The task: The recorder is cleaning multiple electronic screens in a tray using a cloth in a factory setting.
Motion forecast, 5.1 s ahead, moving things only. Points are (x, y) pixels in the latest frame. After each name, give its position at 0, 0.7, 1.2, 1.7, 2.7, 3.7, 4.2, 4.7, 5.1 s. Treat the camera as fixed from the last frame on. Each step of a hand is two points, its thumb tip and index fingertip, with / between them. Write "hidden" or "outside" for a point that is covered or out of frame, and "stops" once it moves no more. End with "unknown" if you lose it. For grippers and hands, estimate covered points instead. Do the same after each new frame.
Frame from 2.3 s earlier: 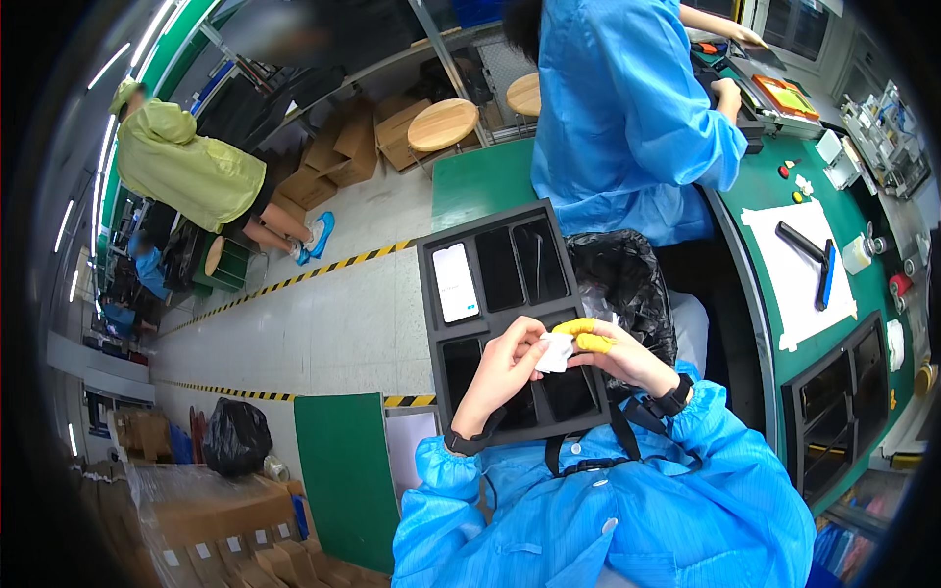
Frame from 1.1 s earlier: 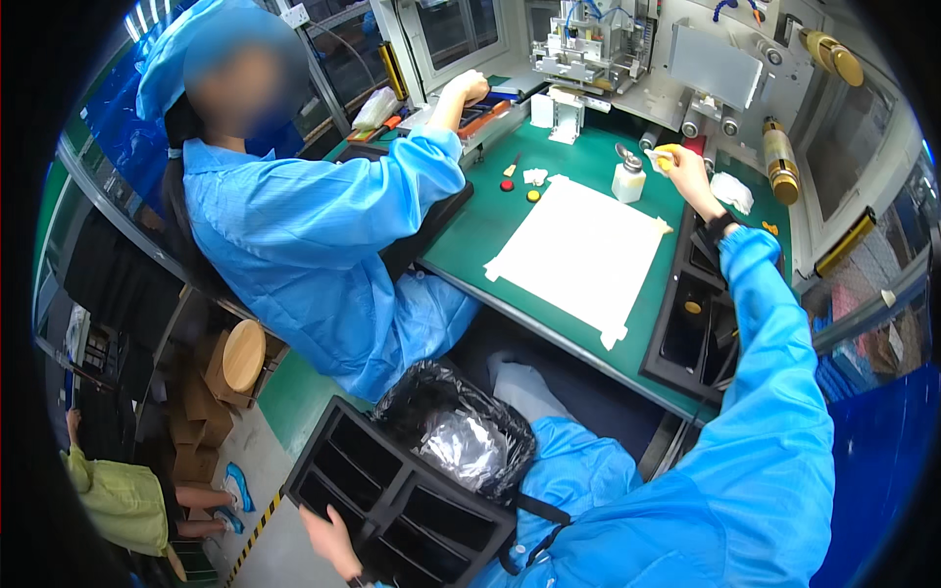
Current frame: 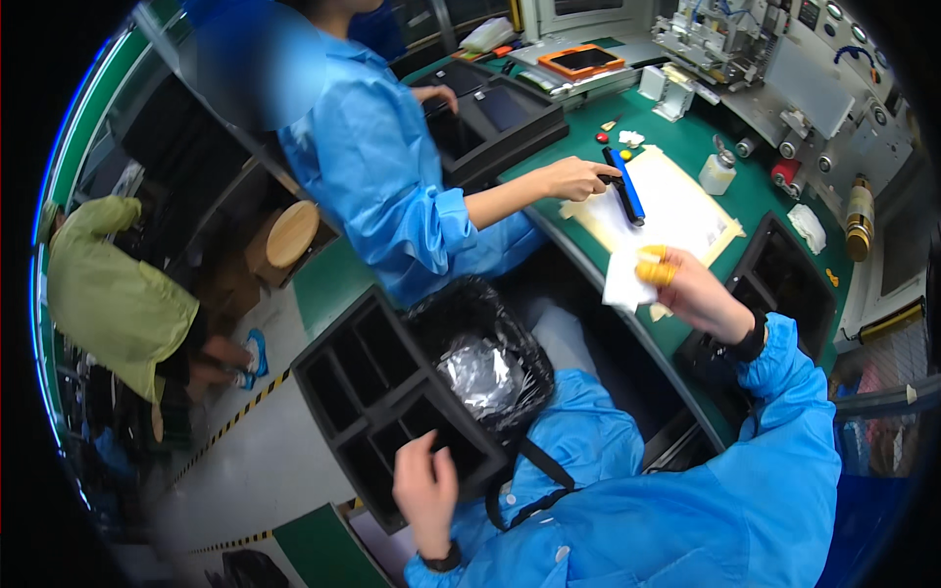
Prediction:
white cleaning cloth: (626, 279) (485, 486) (463, 469) (433, 438) (446, 411) (436, 486) (388, 441) (365, 436) (359, 439)
black foam tray of phone screens: (394, 409) (394, 409) (394, 409) (417, 396) (389, 407) stops
left hand: (440, 456)/(429, 441) (487, 492)/(471, 484) (467, 518)/(450, 514) (445, 519)/(428, 519) (401, 498)/(389, 513) (390, 490)/(380, 509) (388, 488)/(375, 505) stops
right hand: (643, 265)/(628, 258) (500, 500)/(489, 485) (479, 473)/(463, 465) (451, 439)/(442, 437) (470, 418)/(458, 414) (447, 478)/(438, 476) (409, 453)/(402, 450) (388, 448)/(380, 443) (381, 451)/(374, 446)

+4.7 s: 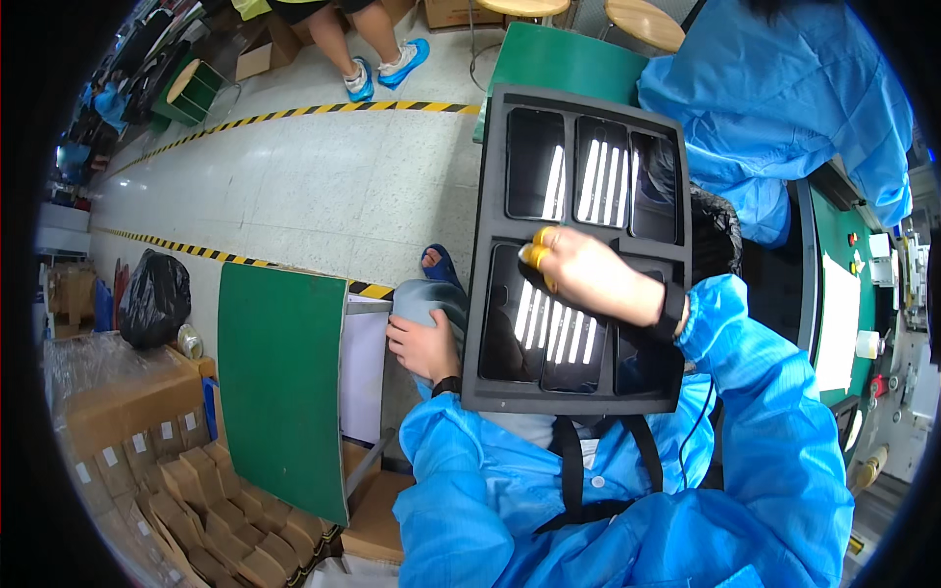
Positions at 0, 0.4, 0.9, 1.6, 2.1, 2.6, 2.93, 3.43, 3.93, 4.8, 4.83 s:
white cleaning cloth: (525, 254) (515, 252) (500, 263) (523, 312) (505, 265) (539, 203) (522, 128) (523, 237) (552, 132) (572, 235) (572, 224)
left hand: (429, 315)/(392, 322) (432, 312)/(396, 318) (432, 312)/(395, 319) (426, 318)/(388, 324) (423, 320)/(383, 325) (420, 322)/(380, 326) (418, 324)/(378, 327) (420, 321)/(379, 323) (423, 318)/(383, 320) (437, 305)/(408, 304) (438, 305)/(409, 303)
right hand: (545, 294)/(540, 280) (536, 291)/(530, 277) (521, 292)/(519, 281) (551, 335)/(540, 321) (532, 307)/(528, 294) (569, 218)/(553, 207) (547, 152)/(530, 142) (556, 223)/(533, 215) (577, 157)/(553, 146) (593, 225)/(593, 219) (595, 220)/(595, 214)

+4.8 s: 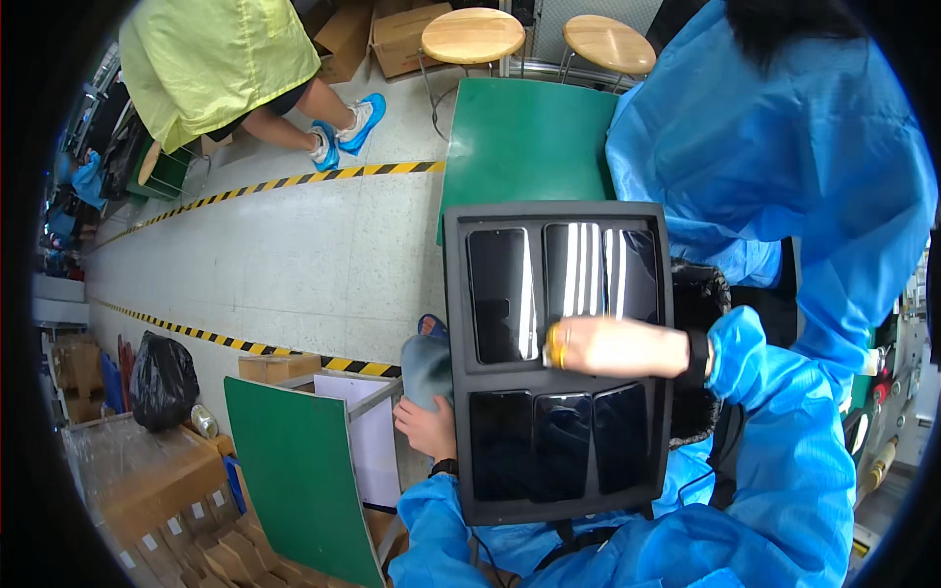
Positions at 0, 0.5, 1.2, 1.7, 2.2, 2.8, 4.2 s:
white cleaning cloth: (547, 350) (565, 261) (584, 302) (550, 329) (618, 247) (615, 334) (630, 322)
right hand: (570, 342)/(570, 335) (586, 271)/(576, 263) (608, 320)/(598, 314) (570, 347)/(565, 339) (640, 264)/(626, 250) (634, 340)/(619, 327) (649, 331)/(639, 314)

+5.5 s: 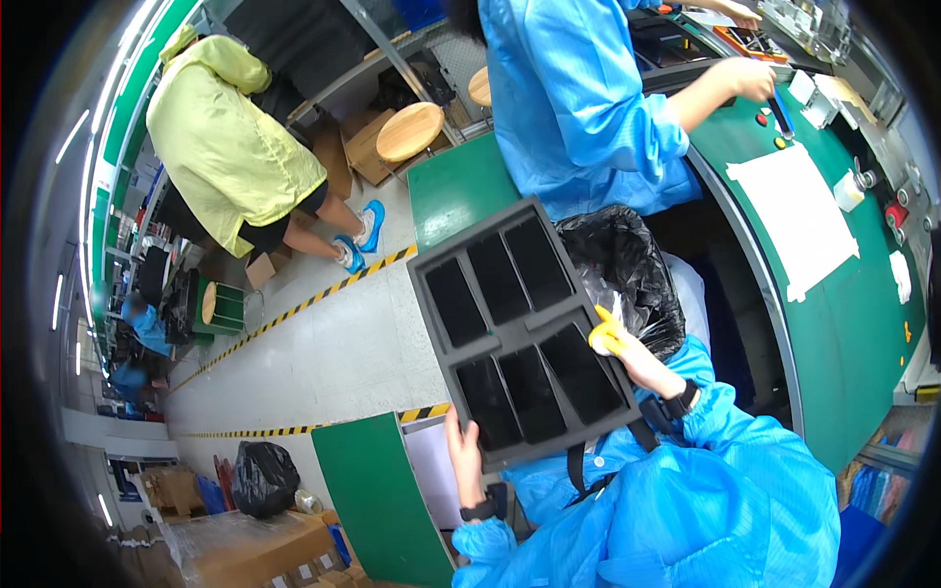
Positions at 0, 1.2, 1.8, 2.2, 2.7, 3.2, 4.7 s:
white cleaning cloth: (601, 343) (781, 461) (854, 427) (830, 453) (633, 377) hidden (517, 427)
black foam tray of phone screens: (518, 335) (755, 387) (860, 348) (858, 333) stops
clear protective films: hidden hidden hidden (521, 374) (521, 374) (526, 382) (484, 412)
left hand: (475, 425)/(457, 408) (645, 383)/(641, 372) (830, 294)/(820, 287) (779, 346)/(782, 331) (567, 406)/(566, 397) (525, 344)/(526, 331) (501, 463)/(498, 458)
right hand: (603, 344)/(594, 343) (781, 459)/(775, 455) (859, 425)/(862, 413) (837, 442)/(836, 429) (629, 361)/(615, 362) (580, 319)/(586, 314) (506, 450)/(503, 439)

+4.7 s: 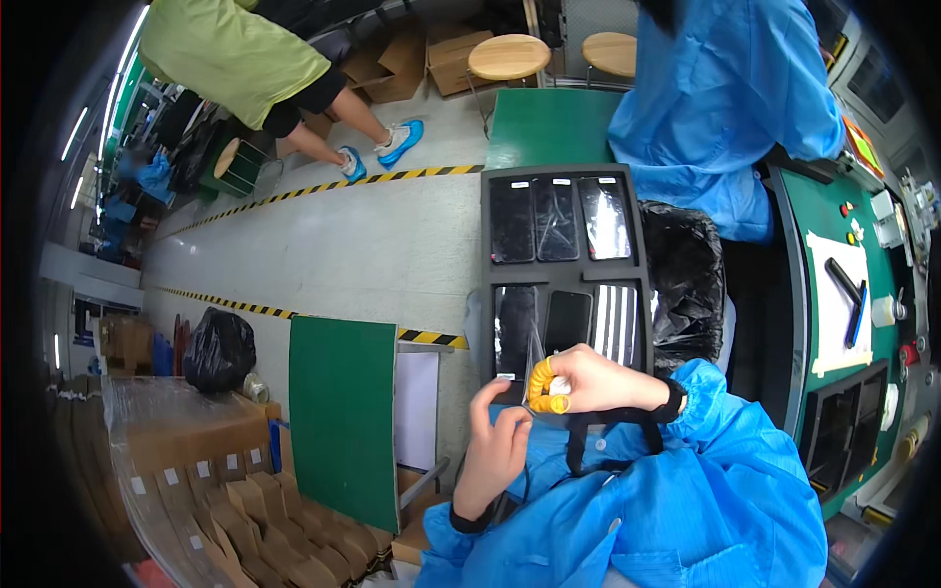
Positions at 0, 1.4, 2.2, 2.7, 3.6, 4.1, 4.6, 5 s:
white cleaning cloth: (559, 387) (758, 368) hidden hidden hidden hidden hidden hidden
clear protective films: (532, 360) (686, 341) hidden hidden hidden hidden hidden hidden
left hand: (528, 421)/(528, 414) (671, 350)/(670, 322) (583, 238)/(583, 236) (559, 229)/(560, 226) (529, 231)/(533, 232) (517, 241)/(518, 242) (507, 222)/(492, 205) (528, 200)/(505, 182)
right hand: (541, 409)/(538, 395) (766, 346)/(752, 342) (630, 256)/(618, 242) (606, 240)/(596, 238) (612, 195)/(622, 184) (609, 210)/(617, 182) (617, 212)/(622, 191) (630, 243)/(631, 233)

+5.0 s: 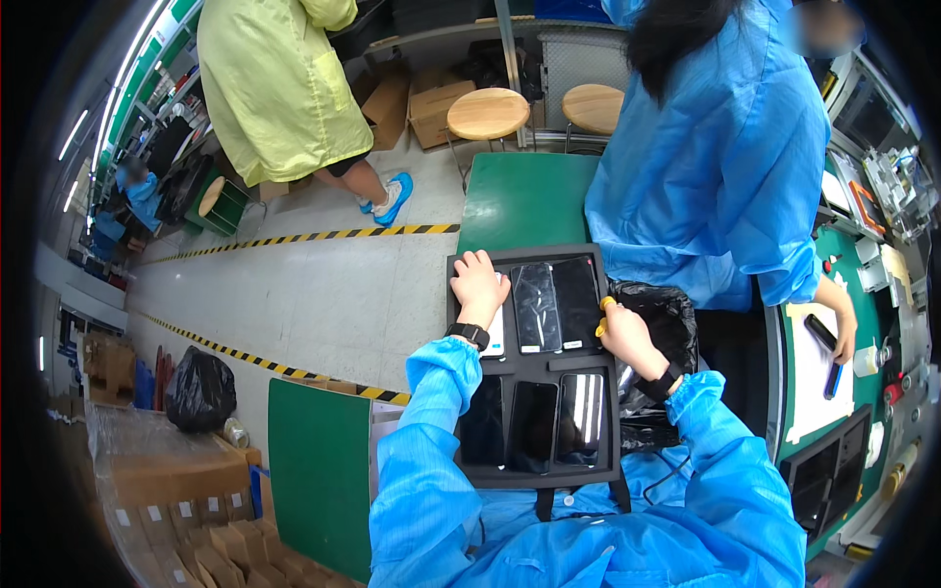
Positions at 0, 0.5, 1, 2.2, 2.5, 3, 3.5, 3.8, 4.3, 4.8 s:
white cleaning cloth: hidden hidden hidden hidden hidden (656, 413) (671, 488) (713, 492) (712, 470) (702, 473)
clear protective films with white labels: (491, 316) (491, 316) (486, 309) (518, 418) (512, 426) (521, 424) (606, 493) (664, 441) (620, 379) (676, 405)
clear protective film with white label: (578, 304) (579, 304) (579, 311) (577, 308) (578, 307) (601, 401) (633, 475) hidden hidden hidden
left hand: (502, 280)/(479, 261) (506, 299)/(478, 273) (497, 280)/(491, 272) (507, 372)/(509, 369) (489, 374)/(489, 366) (508, 419)/(484, 398) (586, 494)/(585, 488) (666, 450)/(663, 438) (650, 366)/(642, 342) (706, 474)/(706, 461)
right hand: (604, 325)/(606, 314) (588, 316)/(587, 307) (560, 277)/(562, 273) (589, 274)/(590, 270) (596, 265)/(597, 265) (632, 412)/(633, 406) (649, 492)/(649, 480) (718, 471)/(712, 461) (718, 481)/(729, 448) (702, 486)/(710, 460)

